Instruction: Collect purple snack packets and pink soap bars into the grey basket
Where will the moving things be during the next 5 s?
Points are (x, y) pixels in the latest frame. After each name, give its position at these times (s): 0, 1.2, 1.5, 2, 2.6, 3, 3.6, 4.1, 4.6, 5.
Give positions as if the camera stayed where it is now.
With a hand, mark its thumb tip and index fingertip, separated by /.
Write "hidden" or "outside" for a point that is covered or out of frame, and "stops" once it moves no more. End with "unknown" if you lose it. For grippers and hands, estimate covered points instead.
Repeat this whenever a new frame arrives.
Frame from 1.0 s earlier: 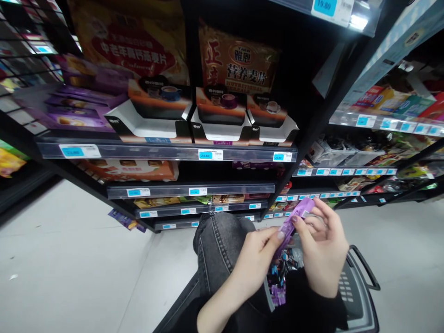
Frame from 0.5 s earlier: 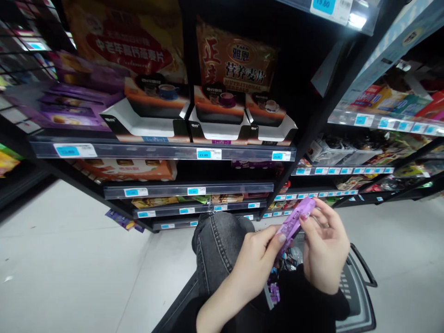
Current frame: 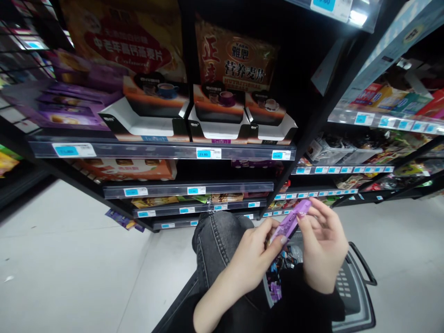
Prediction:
purple snack stick packet: (290, 223) (245, 230) (243, 229) (242, 226) (232, 217) (237, 220) (244, 223) (245, 230) (243, 228) (237, 228)
left hand: (286, 235)/(287, 238) (241, 207)/(245, 205) (236, 204)/(239, 204) (233, 202)/(236, 201) (214, 193)/(215, 194) (229, 199)/(225, 196) (240, 202)/(239, 201) (242, 203)/(244, 206) (230, 197)/(232, 199) (217, 196)/(222, 198)
right hand: (300, 213)/(309, 199) (253, 237)/(247, 221) (253, 247)/(245, 233) (255, 250)/(247, 241) (256, 250)/(250, 237) (253, 239)/(253, 237) (253, 234)/(252, 232) (250, 238)/(244, 235) (262, 252)/(257, 248) (259, 255)/(253, 249)

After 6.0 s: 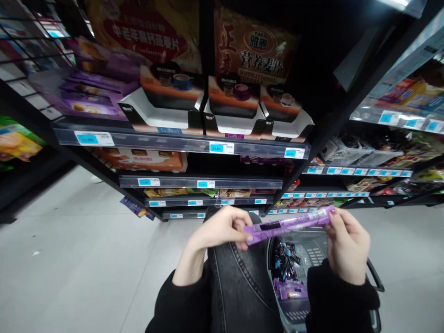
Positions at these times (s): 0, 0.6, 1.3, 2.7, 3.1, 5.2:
purple snack stick packet: (289, 225) (290, 247) (297, 250) (269, 214) (259, 226) hidden
left hand: (257, 240)/(255, 237) (296, 251)/(296, 253) (304, 264)/(288, 265) (249, 193)/(267, 189) (239, 192)/(256, 183) (101, 84)/(97, 77)
right hand: (328, 212)/(323, 211) (295, 219)/(292, 198) (303, 205)/(304, 211) (303, 250)/(298, 238) (279, 272)/(268, 269) unknown

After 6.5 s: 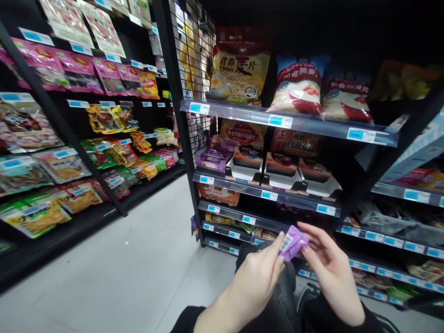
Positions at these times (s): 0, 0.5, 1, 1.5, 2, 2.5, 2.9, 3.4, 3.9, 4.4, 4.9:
purple snack stick packet: (290, 246) (289, 299) (286, 278) (298, 234) (327, 241) (323, 232) (303, 199) (283, 188) (276, 185) (271, 188) (266, 185)
left hand: (281, 259)/(287, 235) (286, 301)/(288, 308) (303, 252)/(303, 250) (297, 204)/(298, 211) (333, 211)/(330, 218) (332, 204)/(330, 211) (309, 171)/(306, 178) (289, 187)/(276, 172) (273, 173)/(272, 176) (261, 160)/(262, 166) (249, 157)/(250, 171)
right hand: (300, 241)/(296, 224) (299, 291)/(295, 279) (302, 226)/(297, 226) (301, 214)/(300, 193) (327, 258)/(321, 236) (318, 263)/(309, 230) (294, 227)/(289, 212) (291, 200)/(282, 198) (280, 194)/(273, 200) (273, 204)/(270, 201) (279, 209)/(276, 190)

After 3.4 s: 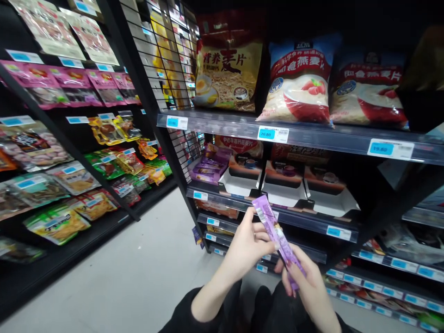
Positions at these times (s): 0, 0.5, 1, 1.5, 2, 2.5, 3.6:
purple snack stick packet: (276, 239) (266, 234) (259, 238) (249, 243) (270, 263) (288, 283) (302, 310)
left hand: (282, 246)/(267, 213) (262, 219)/(262, 220) (245, 199)/(248, 206) (226, 201)/(227, 221) (225, 243)/(233, 258) (287, 292)/(290, 299) (297, 332)/outside
right hand: (286, 260)/(276, 248) (269, 252)/(264, 251) (262, 262)/(260, 252) (268, 274)/(262, 255) (289, 276)/(295, 260) (298, 274)/(295, 263) (319, 274)/(315, 271)

